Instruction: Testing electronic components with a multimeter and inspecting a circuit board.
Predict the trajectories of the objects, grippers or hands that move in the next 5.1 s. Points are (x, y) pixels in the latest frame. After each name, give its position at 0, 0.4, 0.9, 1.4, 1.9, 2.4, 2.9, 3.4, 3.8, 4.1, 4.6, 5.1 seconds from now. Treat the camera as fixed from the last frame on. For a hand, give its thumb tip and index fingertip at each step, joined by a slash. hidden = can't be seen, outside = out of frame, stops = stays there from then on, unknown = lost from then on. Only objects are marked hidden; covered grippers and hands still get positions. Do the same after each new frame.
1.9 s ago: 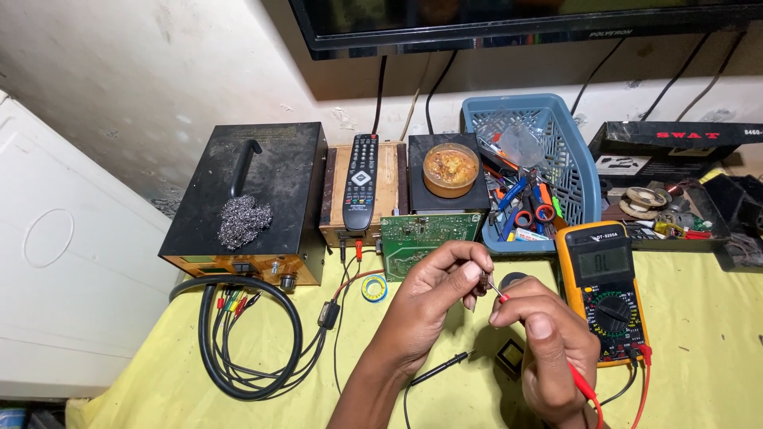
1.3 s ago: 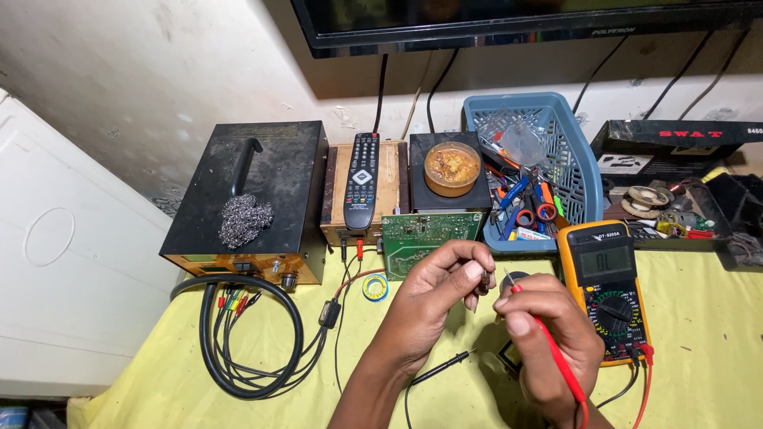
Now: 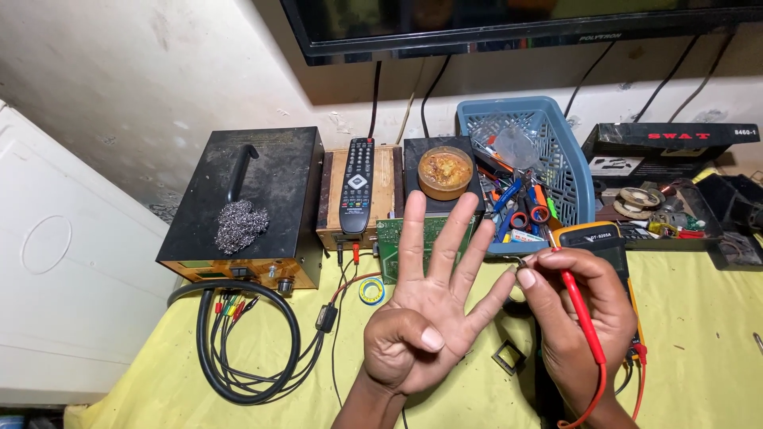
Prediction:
red multimeter probe: (579, 307) (579, 306) (580, 306) (545, 320) (523, 369) (568, 392) (580, 391) (576, 396) (550, 386) (533, 386) (554, 387) (562, 384)
small black diode: (522, 262) (521, 262) (521, 261) (488, 275) (472, 303) (460, 323) (451, 339) (456, 339) stops
left hand: (438, 351)/(414, 196) (441, 356)/(413, 196) (466, 310)/(450, 205) (475, 268)/(474, 270) (441, 350)/(444, 346) (462, 341)/(460, 338) (445, 339)/(442, 334) (449, 346)/(446, 320) (452, 340)/(456, 324) (450, 341)/(455, 318) (429, 321)/(440, 312) (430, 323)/(432, 322)
right hand: (527, 274)/(545, 263) (526, 272)/(544, 263) (526, 273)/(544, 264) (499, 290)/(497, 273) (530, 360)/(513, 334) (543, 364)/(539, 348) (553, 366)/(550, 353) (548, 374)/(545, 363) (512, 383)/(519, 358) (503, 375)/(507, 349) (537, 377)/(526, 354) (538, 376)/(535, 350)

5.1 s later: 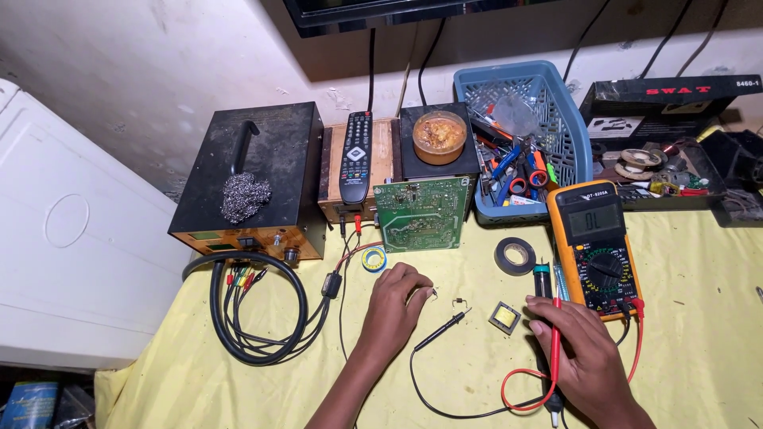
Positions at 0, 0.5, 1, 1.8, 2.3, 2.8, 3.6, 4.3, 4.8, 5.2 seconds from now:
red multimeter probe: (556, 338) (522, 273) (537, 261) (540, 255) (533, 253) (533, 249) stops
small black diode: (432, 292) (469, 262) (470, 252) (471, 250) (466, 243) (474, 240) (473, 235) stops
left hand: (429, 288)/(431, 287) (460, 262)/(458, 259) (463, 259)/(460, 244) (463, 257)/(465, 246) (457, 248)/(454, 224) (465, 253)/(462, 229) (467, 252)/(449, 206) (469, 252)/(446, 196) stops
right hand: (533, 332)/(530, 308) (478, 274)/(488, 254) (486, 259)/(504, 241) (488, 257)/(508, 239) (487, 253)/(499, 233) (488, 247)/(499, 228) stops

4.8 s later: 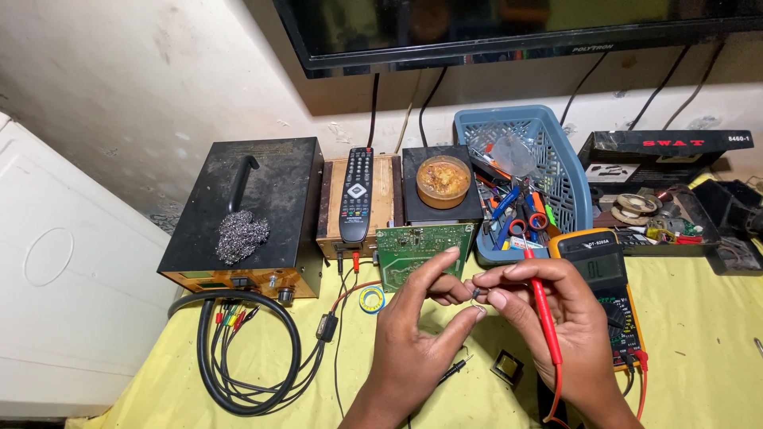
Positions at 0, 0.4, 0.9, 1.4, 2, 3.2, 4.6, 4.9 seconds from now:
left hand: (477, 310)/(455, 251) (476, 308)/(459, 256) (469, 308)/(465, 259) (473, 303)/(456, 254) (462, 294)/(454, 259) (461, 295)/(460, 271) (459, 291)/(456, 268) (458, 289)/(454, 266)

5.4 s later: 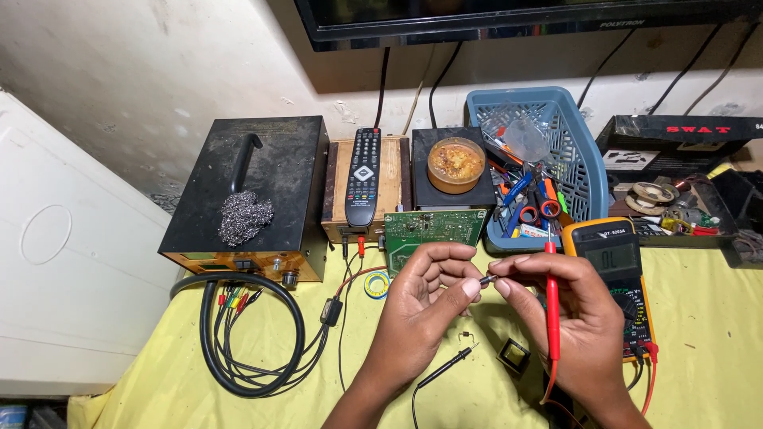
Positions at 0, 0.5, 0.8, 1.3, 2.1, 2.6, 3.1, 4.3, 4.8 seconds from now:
red multimeter probe: (553, 300) (550, 301) (549, 311) (591, 319) (706, 317) (695, 319) stops
small black diode: (486, 280) (488, 288) (487, 290) (459, 312) (429, 335) (432, 331) (430, 330) (441, 338) (491, 316)
left hand: (474, 283)/(471, 255) (491, 300)/(481, 264) (488, 297)/(486, 270) (448, 302)/(457, 293) (428, 333)/(435, 325) (431, 338)/(436, 326) (432, 339)/(435, 324) (435, 351)/(427, 325) (400, 343)/(424, 336)
right hand: (501, 289)/(517, 266) (500, 292)/(515, 268) (499, 300)/(510, 276) (547, 294)/(544, 262) (723, 326)/(703, 310) (714, 336)/(712, 305) (476, 401)/(466, 382) (447, 343)/(442, 335) (497, 325)/(489, 304)

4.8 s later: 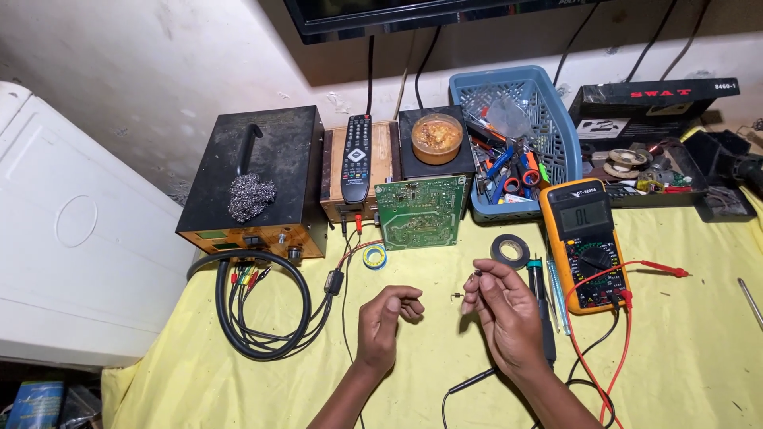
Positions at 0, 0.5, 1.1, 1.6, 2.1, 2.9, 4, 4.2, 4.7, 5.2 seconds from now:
green and tan circuit board: (421, 212) (421, 212) (424, 212) (428, 212) (388, 278) (396, 310) stops
small black diode: (478, 273) (470, 282) (461, 292) (456, 292) (470, 296) (447, 298) hidden hidden hidden hidden
left hand: (396, 298)/(419, 294) (387, 243)/(365, 219) (390, 206)/(368, 187) (391, 194)/(380, 188) (377, 229)/(405, 226) (405, 275)/(447, 292) (421, 268)/(452, 278) (402, 278)/(430, 289) (408, 262)/(451, 278) (401, 266)/(453, 286)
right hand: (483, 280)/(476, 264) (480, 288)/(474, 273) (467, 301)/(461, 286) (463, 303)/(456, 289) (480, 305)/(477, 286) (456, 312)/(455, 302) (442, 327)/(433, 311) (440, 328)/(431, 311) stops

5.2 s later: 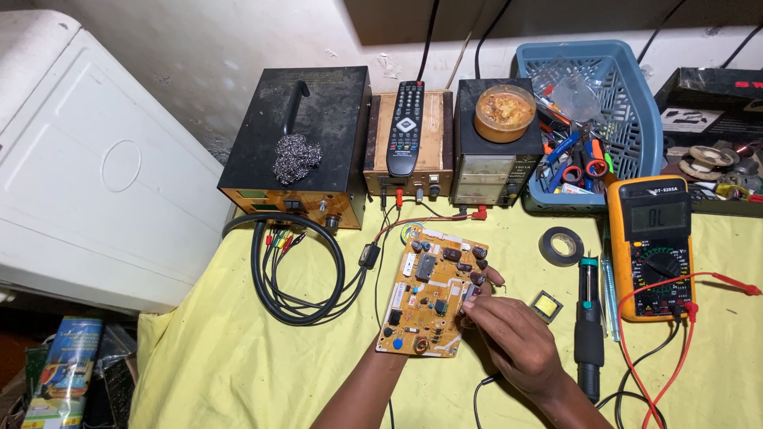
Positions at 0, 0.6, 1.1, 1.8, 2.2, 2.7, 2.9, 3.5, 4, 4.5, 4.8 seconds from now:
small black diode: hidden hidden (487, 286) (491, 282) (488, 284) (486, 283) (487, 281) (485, 263) (478, 264) stops
left hand: (441, 252)/(496, 280) (453, 260)/(497, 281) (436, 257)/(491, 286) (429, 254)/(492, 286) (434, 256)/(491, 283) (434, 259)/(486, 289) (437, 259)/(480, 303) (431, 254)/(484, 289) (418, 264)/(462, 294) (402, 269)/(443, 298) (400, 271)/(439, 301)
right hand: (476, 326)/(471, 306) (479, 325)/(472, 307) (499, 295)/(497, 280) (504, 287)/(507, 266) (497, 291)/(502, 269) (495, 293)/(497, 277) (501, 288)/(498, 276) (493, 265)/(492, 258) (489, 263)/(483, 257) (486, 268)/(480, 263) (491, 264)/(485, 262)

